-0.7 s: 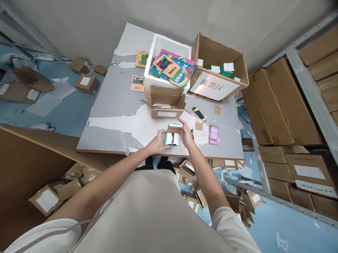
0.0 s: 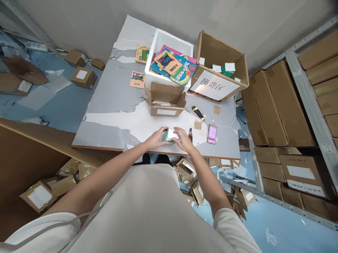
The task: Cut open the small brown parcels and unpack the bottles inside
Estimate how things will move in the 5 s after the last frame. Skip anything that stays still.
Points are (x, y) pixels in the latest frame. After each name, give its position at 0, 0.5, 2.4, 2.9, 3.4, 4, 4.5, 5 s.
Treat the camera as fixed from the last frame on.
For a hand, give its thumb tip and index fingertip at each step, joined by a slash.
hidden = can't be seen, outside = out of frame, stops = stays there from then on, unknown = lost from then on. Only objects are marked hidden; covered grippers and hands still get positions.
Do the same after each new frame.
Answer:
small green and white product box: (170, 135) (169, 139) (217, 70) stops
opened brown carton: (166, 100) (166, 100) (166, 100) (172, 116) (179, 134) (214, 177) (215, 193) (216, 191)
left hand: (170, 144)/(168, 129) (167, 144)/(166, 131) (157, 106)/(149, 93) unknown
right hand: (171, 140)/(171, 135) (172, 149)/(170, 139) (219, 64)/(220, 60) unknown

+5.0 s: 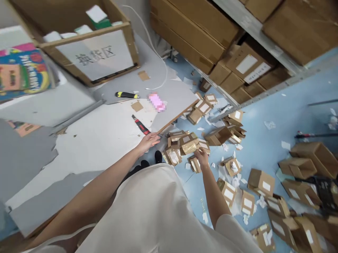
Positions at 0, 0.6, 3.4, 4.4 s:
left hand: (159, 136)/(159, 135) (35, 219)/(46, 211) outside outside
right hand: (196, 150)/(196, 148) (75, 159)/(81, 154) outside outside

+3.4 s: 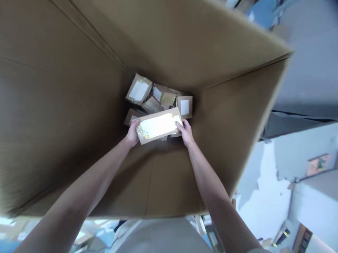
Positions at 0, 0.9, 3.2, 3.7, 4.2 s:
taped brown parcel with white label: (159, 126) outside hidden hidden (281, 187)
taped brown parcel with white label: (152, 105) (152, 105) (158, 110) (158, 110) (163, 128)
left hand: (138, 119)/(147, 120) (336, 208)/(295, 170) (150, 112)/(149, 107) (158, 126)/(163, 117) (138, 119)/(142, 115)
right hand: (177, 123)/(178, 119) outside unknown

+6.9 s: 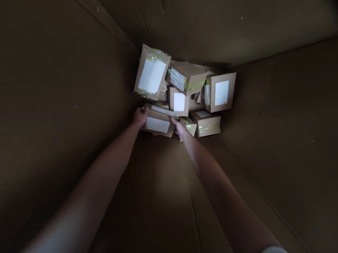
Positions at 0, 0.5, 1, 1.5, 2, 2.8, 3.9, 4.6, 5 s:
narrow taped brown parcel with white label: (159, 121) (166, 128) hidden hidden outside outside outside outside outside
left hand: (148, 110)/(145, 110) (151, 132)/(145, 125) unknown

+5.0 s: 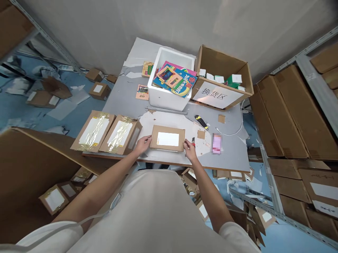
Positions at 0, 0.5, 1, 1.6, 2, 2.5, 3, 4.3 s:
left hand: (152, 139)/(152, 136) (155, 148)/(153, 140) (154, 135)/(153, 134) (152, 142)/(153, 135) (155, 140)/(154, 138) (152, 133)/(152, 138) (152, 153)/(151, 142) (151, 132)/(150, 137)
right hand: (184, 144)/(185, 139) (179, 152)/(180, 144) (185, 138)/(183, 141) (184, 147)/(183, 138) (182, 145)/(182, 139) (183, 137)/(179, 142) (179, 154)/(180, 142) (190, 152)/(194, 148)

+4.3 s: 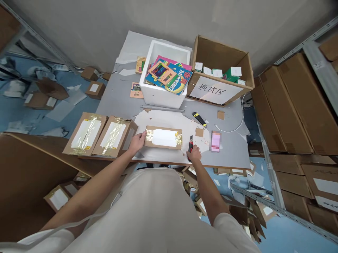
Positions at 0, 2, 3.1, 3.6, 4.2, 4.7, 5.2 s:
narrow taped brown parcel with white label: (163, 138) (161, 137) (163, 136) (167, 137) (166, 137) (167, 136) (166, 129)
red and black utility knife: (191, 147) hidden (199, 143) (197, 146) (195, 142) (190, 146) (179, 137)
left hand: (145, 132)/(146, 137) (156, 146)/(161, 144) (156, 146)/(161, 143) (164, 146)/(161, 127) (163, 145)/(160, 126) (163, 145)/(161, 125) (165, 137)/(154, 124)
right hand: (188, 151)/(192, 147) (154, 136)/(150, 134) (204, 145)/(190, 140) (193, 147)/(191, 138) (192, 148)/(189, 139) (190, 153)/(188, 146) (176, 137)/(179, 136)

